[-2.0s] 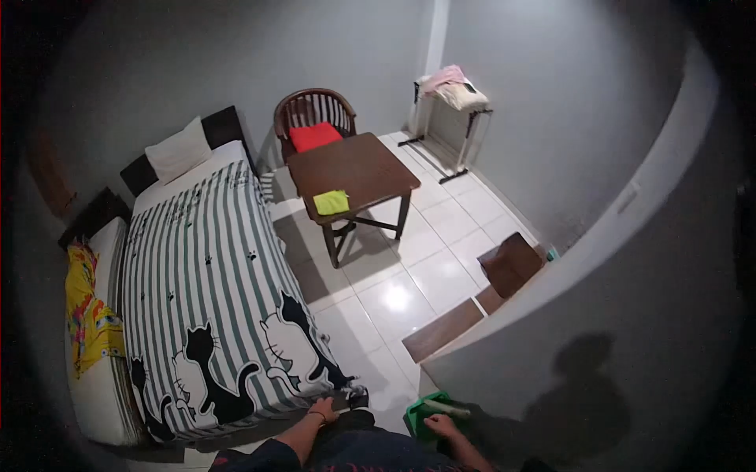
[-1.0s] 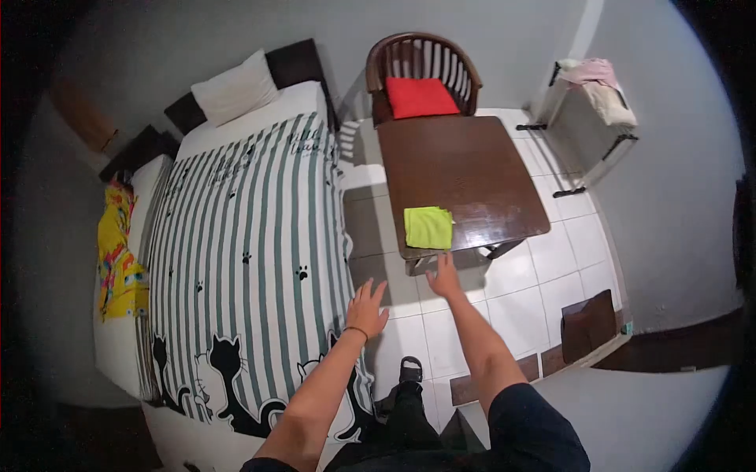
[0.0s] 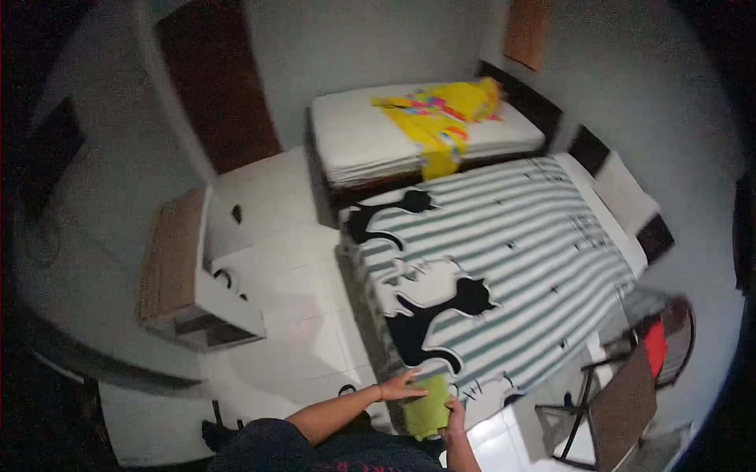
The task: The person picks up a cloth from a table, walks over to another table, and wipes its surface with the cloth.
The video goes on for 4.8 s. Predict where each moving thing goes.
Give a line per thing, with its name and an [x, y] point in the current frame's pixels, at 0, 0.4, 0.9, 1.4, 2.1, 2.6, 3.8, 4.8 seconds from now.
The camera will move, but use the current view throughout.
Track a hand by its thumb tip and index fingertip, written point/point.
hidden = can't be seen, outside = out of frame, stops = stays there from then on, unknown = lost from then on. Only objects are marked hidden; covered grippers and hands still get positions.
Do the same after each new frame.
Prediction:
lime green cloth: [428, 406] [324, 368] [308, 327] [251, 271] [228, 233] [228, 244] [196, 258] [196, 260]
left hand: [425, 392]/[421, 370] [288, 358]/[299, 358] [280, 305]/[289, 308] [233, 248]/[237, 251] [212, 211]/[211, 216] [206, 207]/[209, 217] [179, 223]/[173, 235] unknown
right hand: [445, 403]/[437, 397] [311, 351]/[303, 349] [281, 296]/[285, 297] [298, 216]/[298, 218] [268, 181]/[270, 188] [226, 186]/[224, 191] [195, 202]/[194, 202] [188, 197]/[189, 194]

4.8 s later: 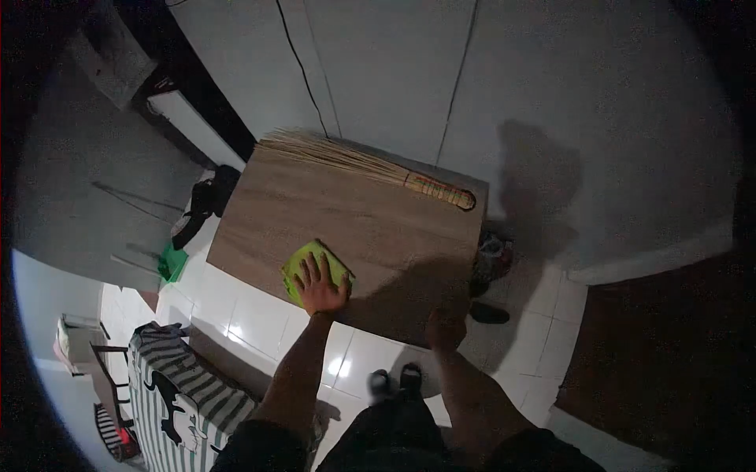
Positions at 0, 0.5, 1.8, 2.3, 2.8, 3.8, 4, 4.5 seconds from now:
lime green cloth: [318, 272] [316, 272] hidden [380, 270] [332, 249] [322, 259] [331, 260] [317, 259]

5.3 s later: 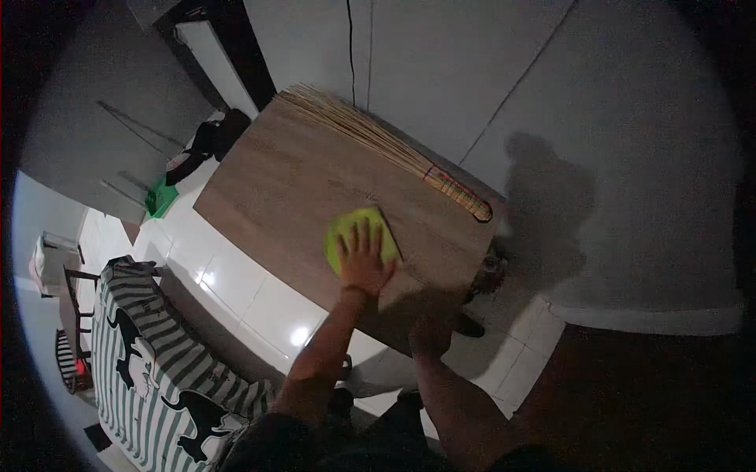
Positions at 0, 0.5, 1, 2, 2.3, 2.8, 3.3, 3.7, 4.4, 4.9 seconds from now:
lime green cloth: [361, 242] [344, 239] [344, 266] [380, 255] [344, 270] [371, 266] [351, 227] [329, 252] [339, 267] [340, 270]
left hand: [391, 259]/[375, 226] [380, 252]/[357, 222] [380, 288]/[367, 254] [410, 274]/[397, 241] [377, 288]/[362, 255] [398, 286]/[388, 251] [382, 245]/[364, 213] [365, 268]/[345, 236] [375, 284]/[356, 252] [374, 282]/[354, 250]
right hand: [421, 310]/[442, 305] [425, 310]/[447, 304] [424, 313]/[444, 311] [423, 316]/[448, 311] [428, 311]/[447, 314] [419, 316]/[439, 308] [421, 310]/[445, 305] [427, 310]/[450, 309] [421, 316]/[450, 308] [414, 309]/[432, 291]

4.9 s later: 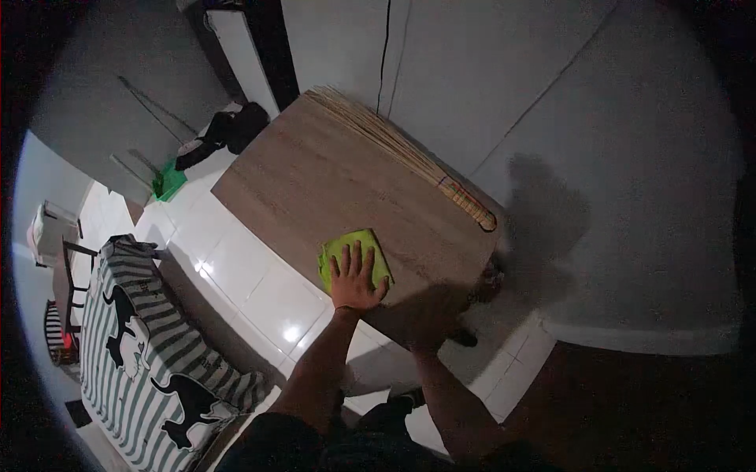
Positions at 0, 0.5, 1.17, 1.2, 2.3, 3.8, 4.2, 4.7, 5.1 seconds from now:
lime green cloth: [354, 263] [367, 259] [383, 255] [380, 261] [362, 231] [382, 265] [348, 234] [341, 241] [376, 268]
right hand: [419, 307]/[438, 291] [399, 304]/[419, 282] [399, 304]/[424, 283] [400, 304]/[425, 282] [399, 302]/[424, 281] [397, 303]/[420, 281] [397, 305]/[422, 283] [398, 308]/[423, 283] [402, 304]/[423, 283]

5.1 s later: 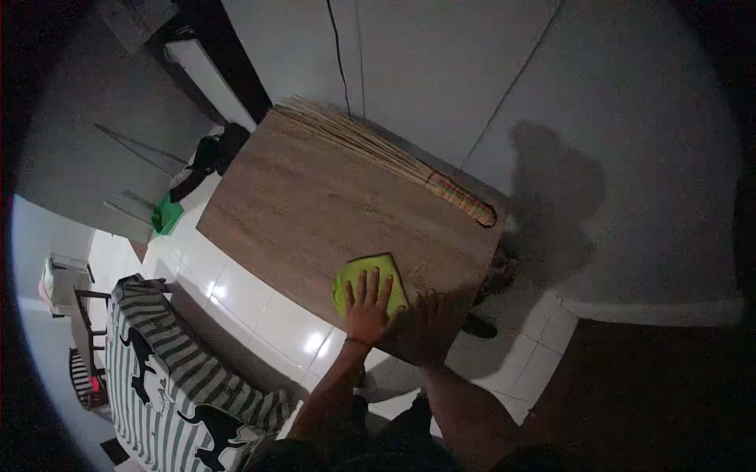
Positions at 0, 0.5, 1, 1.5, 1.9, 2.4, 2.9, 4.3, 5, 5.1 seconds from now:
lime green cloth: [369, 287] [347, 260] [342, 258] [324, 261] [365, 278] [376, 266] [337, 251] [359, 242] [369, 258] [366, 282]
left hand: [398, 305]/[385, 274] [379, 279]/[362, 248] [373, 276]/[357, 245] [359, 276]/[340, 246] [383, 298]/[383, 269] [398, 287]/[394, 255] [368, 264]/[348, 235] [386, 255]/[367, 225] [393, 274]/[378, 243] [395, 301]/[384, 268]

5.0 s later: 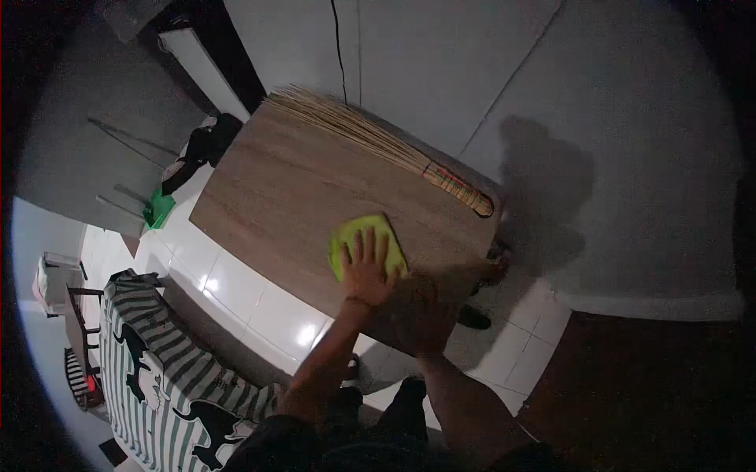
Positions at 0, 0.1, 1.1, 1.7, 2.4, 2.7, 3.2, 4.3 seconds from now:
lime green cloth: [366, 248] [364, 272] [317, 259] [327, 271] [320, 257] [360, 241] [320, 245] [341, 281]
left hand: [391, 264]/[376, 233] [393, 291]/[382, 258] [351, 272]/[331, 242] [360, 289]/[343, 257] [355, 272]/[335, 241] [391, 257]/[375, 225] [356, 257]/[335, 228] [374, 303]/[360, 267]

